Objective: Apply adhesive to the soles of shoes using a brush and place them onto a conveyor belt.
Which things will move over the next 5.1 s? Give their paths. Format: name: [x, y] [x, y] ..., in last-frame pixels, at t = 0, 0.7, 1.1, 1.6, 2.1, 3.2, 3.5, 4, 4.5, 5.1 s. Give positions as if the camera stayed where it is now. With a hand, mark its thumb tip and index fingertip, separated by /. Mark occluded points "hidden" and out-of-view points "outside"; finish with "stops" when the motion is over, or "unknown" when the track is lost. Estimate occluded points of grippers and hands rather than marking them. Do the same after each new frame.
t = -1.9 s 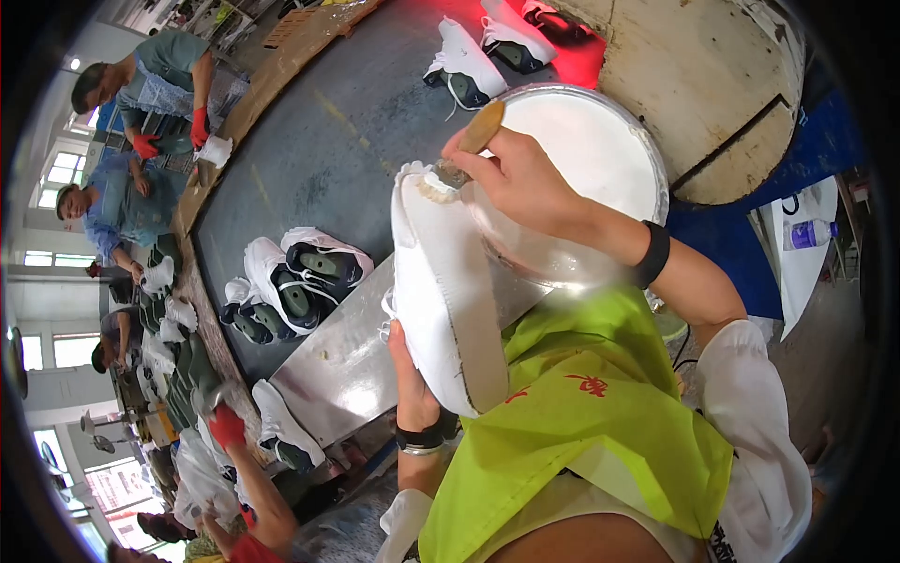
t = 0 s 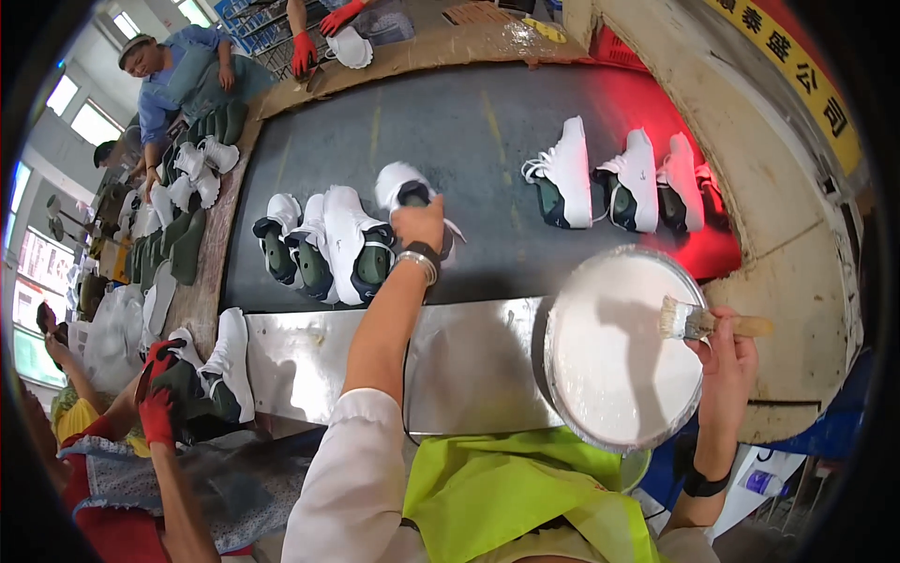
wooden-handled glue brush: [710, 324] [684, 342] [597, 304] [683, 326] [644, 321] [628, 286] [602, 339] [636, 320] [626, 351] [622, 364]
white and dark green sneaker: [408, 197] [440, 206] [485, 357] [466, 376] [494, 381] [490, 362] [487, 361] [449, 344] [496, 361] [501, 376]
left hand: [453, 198]/[413, 217] [430, 191]/[429, 196] [470, 376]/[453, 344] [414, 390]/[433, 366] [445, 384]/[484, 374] [445, 369]/[476, 370] [442, 363]/[477, 368] [411, 366]/[439, 364] [446, 369]/[458, 349] [458, 384]/[457, 354]
right hand: [729, 321]/[715, 313] [697, 337]/[687, 329] [587, 317]/[578, 300] [678, 322]/[680, 314] [639, 321]/[638, 318] [629, 285]/[611, 282] [575, 366]/[585, 338] [636, 321]/[622, 308] [617, 356]/[612, 341] [615, 376]/[615, 375]

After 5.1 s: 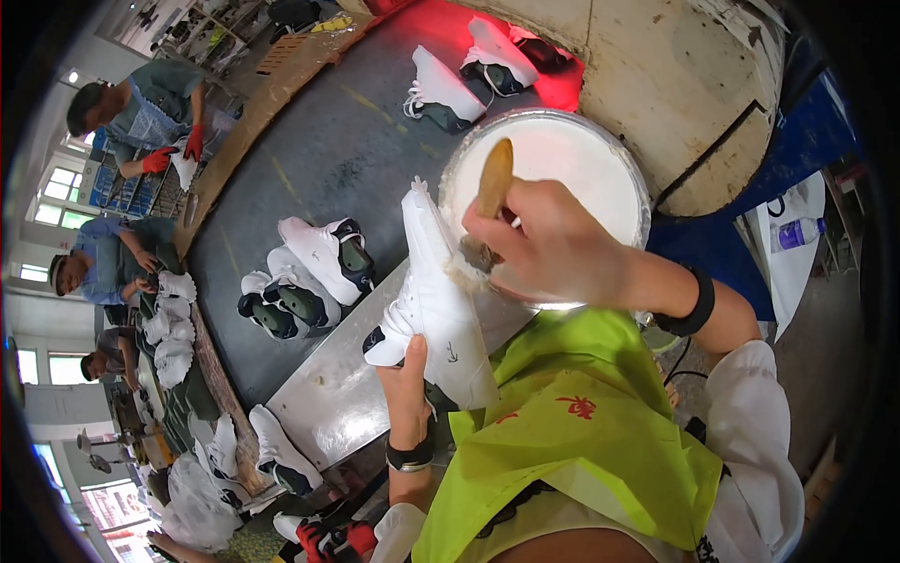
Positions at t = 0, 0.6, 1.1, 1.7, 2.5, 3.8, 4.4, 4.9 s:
wooden-handled glue brush: [485, 211] [475, 144] [437, 133] [463, 239] [571, 120] [586, 138] [572, 165] [573, 195]
white and dark green sneaker: [440, 303] [440, 311] [428, 317] [397, 308] [427, 98] stops
white and dark green sneaker: [326, 258] [326, 258] [326, 258] [326, 258] [326, 258] [354, 164] [342, 202] [370, 331]
left hand: [420, 336]/[408, 314] [409, 349]/[427, 326] [405, 341]/[431, 315] [388, 328]/[407, 308] [377, 142]/[359, 150] [374, 166]/[386, 170] [353, 200]/[366, 191] [379, 357]/[336, 350]
right hand: [480, 225]/[497, 225] [463, 154]/[461, 156] [431, 138]/[430, 149] [454, 252]/[450, 242] [579, 111]/[565, 109] [591, 130]/[578, 128] [574, 157]/[559, 156] [581, 179]/[561, 177]

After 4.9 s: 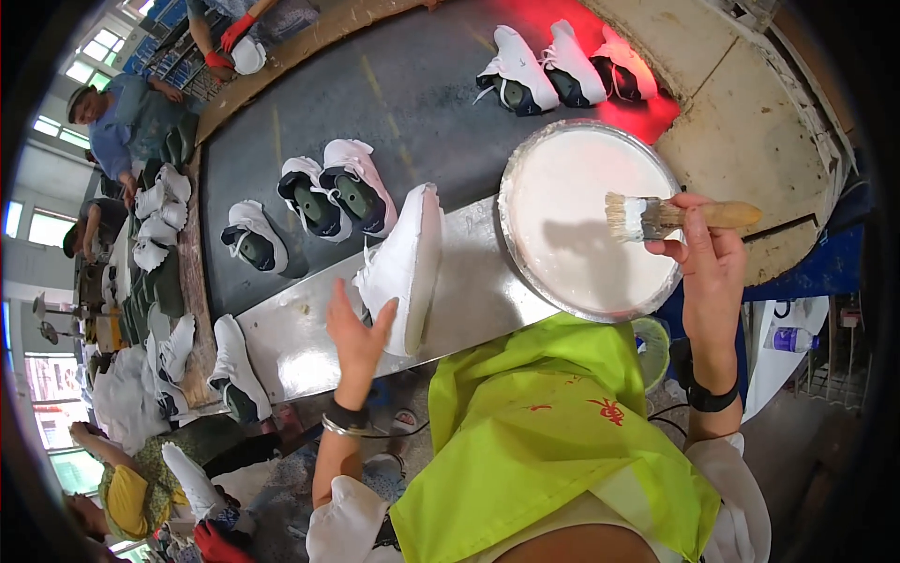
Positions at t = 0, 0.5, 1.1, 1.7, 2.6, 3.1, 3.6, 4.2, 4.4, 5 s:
wooden-handled glue brush: [679, 217] [610, 193] [605, 171] [570, 148] [590, 190] [580, 185] [578, 210] [555, 228] [551, 125] [562, 170]
white and dark green sneaker: [405, 270] [444, 259] [477, 272] [518, 271] [467, 268] [415, 268] [419, 265] [478, 263] [491, 274] [465, 259]
left hand: [391, 302]/[347, 280] [432, 294]/[388, 284] [420, 278]/[466, 267] [446, 283]/[490, 266] [420, 290]/[434, 277] [367, 323]/[341, 317] [326, 284]/[348, 269] [420, 266]/[460, 256] [431, 267]/[472, 259] [407, 266]/[447, 251]
right hand: [694, 207]/[671, 198] [608, 187]/[608, 186] [604, 166]/[599, 165] [571, 139]/[556, 151] [585, 190]/[585, 201] [572, 190]/[566, 185] [564, 211]/[561, 205] [548, 239]/[543, 227] [544, 122]/[533, 131] [549, 183]/[548, 175]

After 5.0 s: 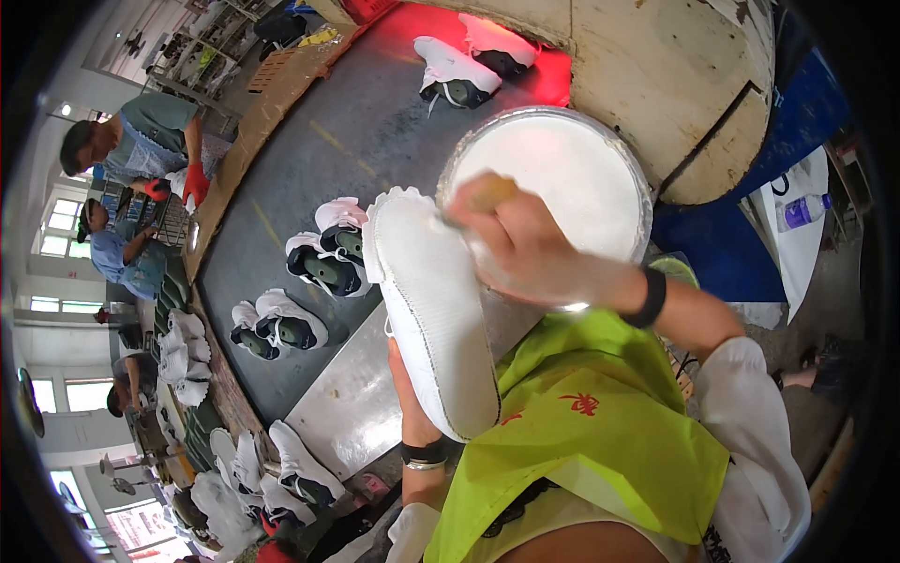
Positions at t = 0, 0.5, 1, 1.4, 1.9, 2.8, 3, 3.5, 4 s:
wooden-handled glue brush: [475, 200] [568, 165] [618, 170] [640, 187] [579, 181] [488, 190] [435, 201] [474, 214] [442, 257]
white and dark green sneaker: [432, 312] [406, 108] [395, 103] stops
white and dark green sneaker: [343, 231] [340, 224] [338, 220] [315, 264] [325, 247] [420, 336] [428, 331] [411, 336] [406, 335]
left hand: [395, 332]/[427, 301] [367, 125]/[390, 126] [412, 236]/[382, 212] [354, 290]/[325, 260] [340, 234]/[317, 257] [416, 357]/[441, 338] [409, 344]/[442, 322] [392, 346]/[426, 323] [387, 347]/[417, 320]
right hand: [467, 219]/[466, 209] [554, 173]/[551, 161] [616, 172]/[606, 164] [649, 190]/[636, 183] [582, 176]/[574, 176] [482, 190]/[491, 192] [423, 205]/[422, 208] [460, 211]/[460, 218] [433, 270]/[437, 260]

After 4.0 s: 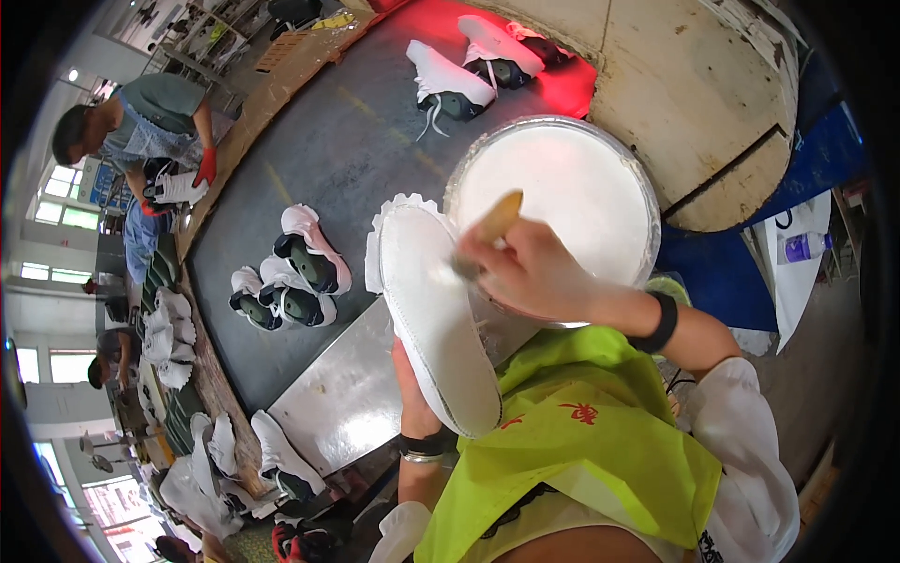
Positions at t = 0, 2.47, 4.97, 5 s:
wooden-handled glue brush: [481, 238] [456, 258] [454, 243] [452, 246]
white and dark green sneaker: [433, 315] [382, 339] [433, 90] [433, 90]
white and dark green sneaker: [312, 251] [312, 251] [452, 326] [454, 326]
left hand: [404, 329]/[436, 303] [392, 336]/[379, 315] [404, 342]/[452, 319] [405, 340]/[452, 317]
right hand: [473, 249]/[473, 242] [453, 236]/[447, 246] [441, 231]/[442, 233] [441, 244]/[444, 246]

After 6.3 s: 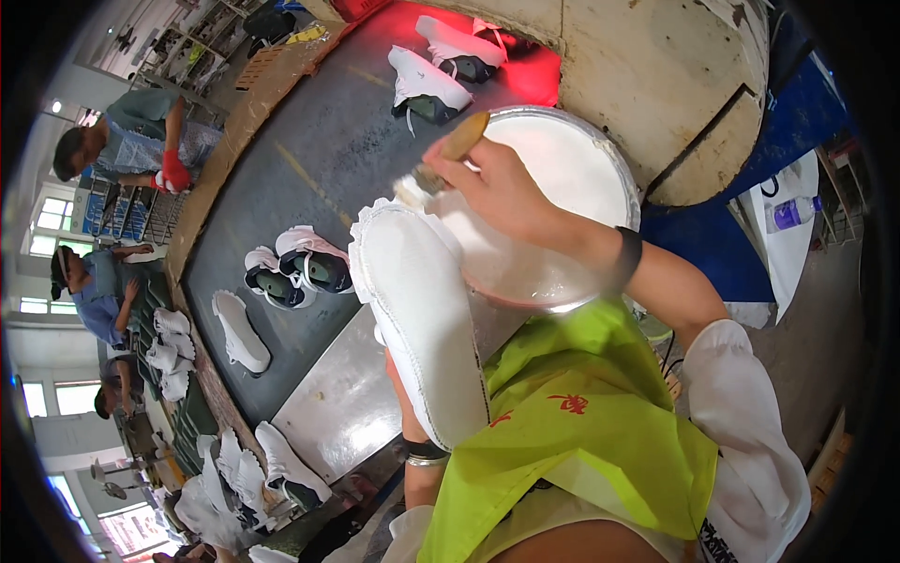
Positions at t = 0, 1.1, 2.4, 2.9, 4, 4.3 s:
wooden-handled glue brush: [440, 159] [445, 264] [543, 165] [544, 156] [586, 273] [508, 224]
white and dark green sneaker: [419, 324] [428, 332] [378, 134] [384, 116] stops
white and dark green sneaker: [315, 260] [315, 260] [315, 260] [311, 245] [384, 400] [375, 392]
left hand: [390, 327]/[421, 298] [397, 353]/[433, 333] [358, 135]/[377, 144] [338, 230]/[328, 245] [360, 437]/[387, 393] [392, 403]/[428, 370]
right hand: [436, 170]/[432, 170] [436, 275]/[443, 270] [537, 172]/[531, 167] [549, 151]/[542, 152] [591, 268]/[576, 254] [500, 228]/[504, 215]

